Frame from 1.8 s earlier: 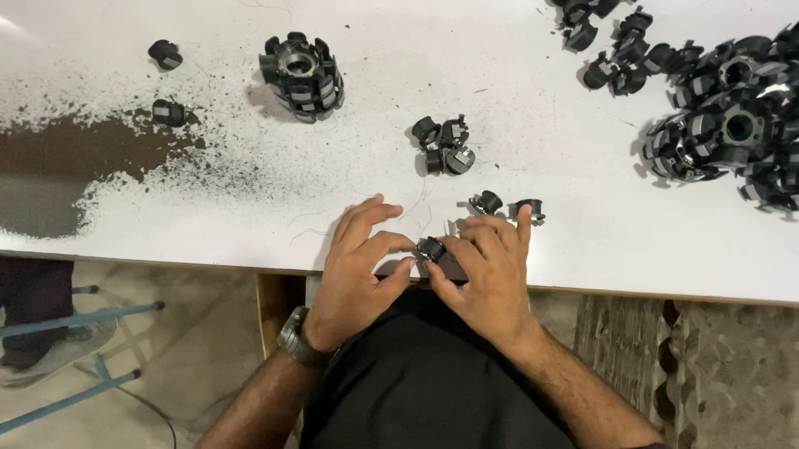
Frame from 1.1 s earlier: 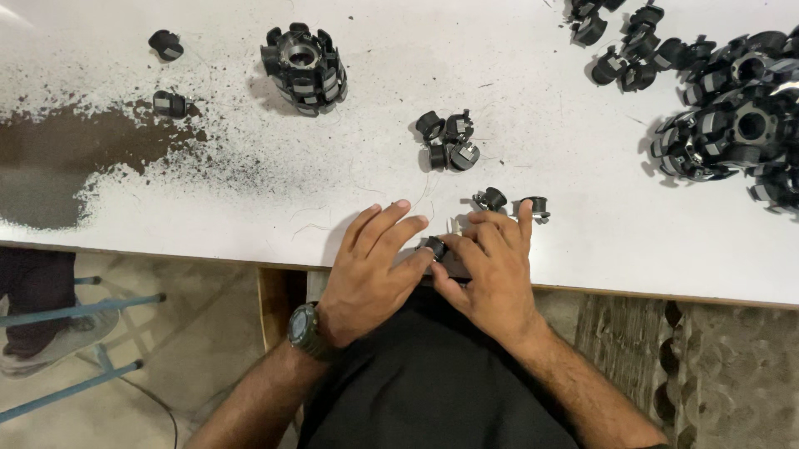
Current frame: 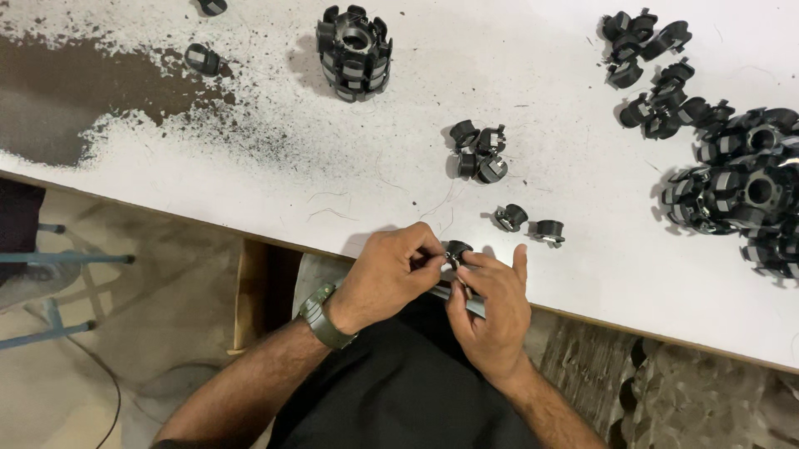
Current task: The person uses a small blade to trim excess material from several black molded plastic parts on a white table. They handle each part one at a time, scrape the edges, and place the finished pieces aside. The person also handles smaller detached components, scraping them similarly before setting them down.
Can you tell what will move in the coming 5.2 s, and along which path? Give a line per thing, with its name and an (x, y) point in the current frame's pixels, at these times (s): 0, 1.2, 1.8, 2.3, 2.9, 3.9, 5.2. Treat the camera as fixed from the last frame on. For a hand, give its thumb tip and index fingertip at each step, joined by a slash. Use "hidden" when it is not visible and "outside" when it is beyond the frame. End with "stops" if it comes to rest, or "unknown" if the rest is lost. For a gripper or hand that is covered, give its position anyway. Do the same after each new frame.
small trimming blade: (464, 287) (458, 224) (453, 237) (447, 284) (449, 291) (444, 285) (450, 234)
black plastic bobbin: (457, 253) (531, 188) stops
black plastic bobbin: (467, 165) (421, 246) (433, 251) stops
left hand: (441, 263)/(435, 258) (403, 257)/(416, 231) (409, 277)/(412, 266) (422, 272)/(417, 258) (413, 268)/(416, 262) (418, 269)/(420, 262) (402, 259)/(402, 248)
right hand: (458, 283)/(463, 272) (430, 270)/(446, 239) (430, 268)/(447, 250) (443, 285)/(457, 273) (435, 280)/(442, 273) (437, 278)/(440, 278) (422, 269)/(437, 245)

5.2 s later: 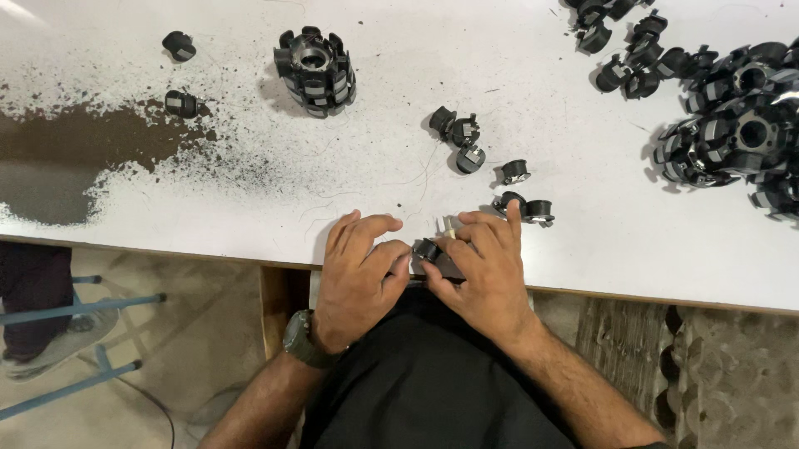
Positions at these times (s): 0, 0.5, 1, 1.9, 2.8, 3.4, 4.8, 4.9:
small trimming blade: (448, 228) (443, 230) (445, 229) (457, 283) (457, 253) (457, 234) (459, 292) (459, 292)
black plastic bobbin: (427, 251) (423, 250) (427, 254) (435, 252) (525, 193) stops
black plastic bobbin: (469, 158) (469, 158) (469, 158) (469, 158) (460, 173) (441, 259) stops
left hand: (404, 260)/(402, 249) (402, 267)/(402, 253) (405, 260)/(402, 254) (426, 265)/(417, 260) (475, 187)/(453, 168) (417, 277)/(426, 242) (429, 272)/(427, 264) (427, 272)/(426, 264)
right hand: (427, 267)/(437, 241) (424, 268)/(436, 243) (431, 270)/(439, 243) (447, 279)/(450, 268) (517, 233)/(510, 216) (437, 275)/(448, 243) (448, 284)/(450, 276) (449, 283)/(451, 276)

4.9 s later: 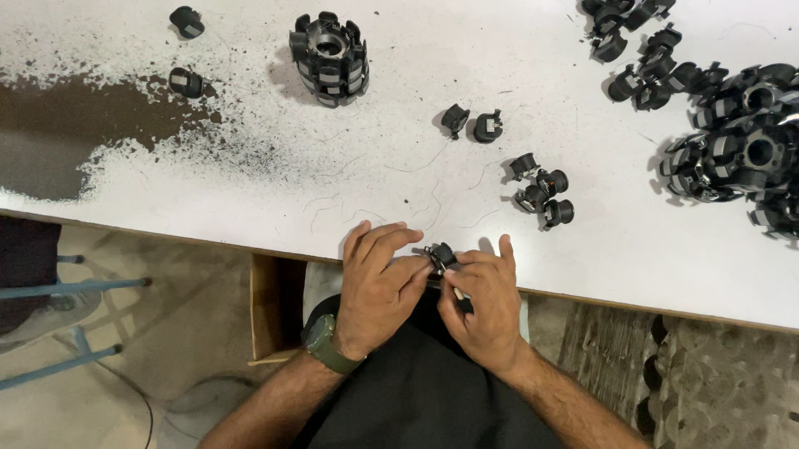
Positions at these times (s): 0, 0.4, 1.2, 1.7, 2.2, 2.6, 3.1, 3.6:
small trimming blade: (457, 292) (461, 270) (470, 227) (459, 234) (465, 229) (463, 290) hidden hidden
black plastic bobbin: (441, 256) (437, 256) (440, 252) (437, 250) (438, 250) (445, 256) (447, 253) (504, 207)
left hand: (426, 270)/(425, 263) (424, 270)/(425, 264) (419, 258)/(419, 242) (415, 262)/(415, 255) (414, 257)/(410, 253) (431, 268)/(422, 263) (436, 267)/(430, 261) (456, 141)/(448, 122)
right hand: (447, 283)/(450, 276) (444, 287)/(445, 286) (447, 269)/(455, 242) (435, 266)/(446, 242) (442, 266)/(450, 242) (450, 284)/(453, 274) (455, 274)/(452, 266) (509, 239)/(500, 224)

